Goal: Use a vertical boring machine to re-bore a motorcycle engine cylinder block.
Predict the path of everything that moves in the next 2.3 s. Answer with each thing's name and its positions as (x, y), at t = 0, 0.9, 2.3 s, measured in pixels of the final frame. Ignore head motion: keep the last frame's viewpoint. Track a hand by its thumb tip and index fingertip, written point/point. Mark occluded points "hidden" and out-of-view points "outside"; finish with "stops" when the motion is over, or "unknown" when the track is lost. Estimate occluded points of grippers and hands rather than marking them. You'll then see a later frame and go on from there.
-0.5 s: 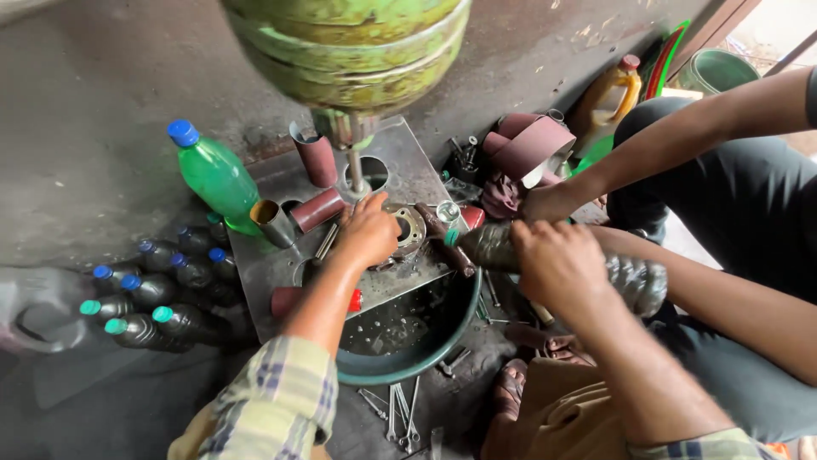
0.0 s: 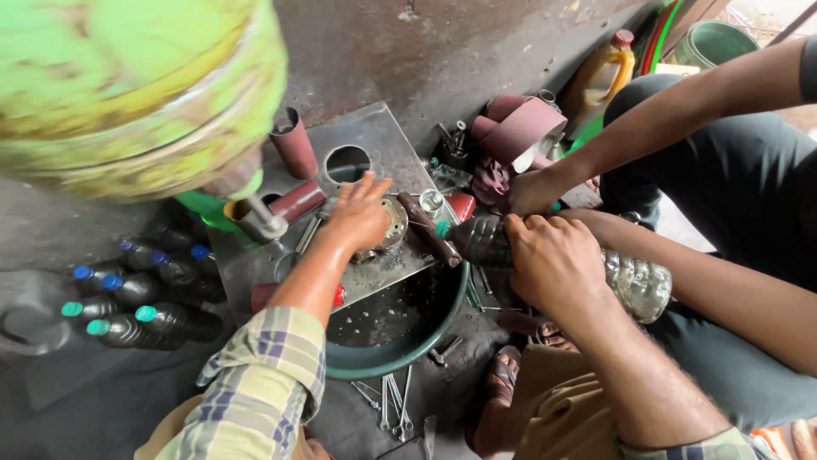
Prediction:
clear plastic bottle with teal cap and dark liquid: (555, 261) (550, 254) (524, 247)
small silver piston: (431, 201) (431, 201) (372, 208)
left hand: (373, 219)/(371, 227) (387, 199)/(387, 192) (384, 226)/(382, 200)
right hand: (530, 262)/(520, 230) (533, 265)/(530, 234) (498, 255)/(492, 221)

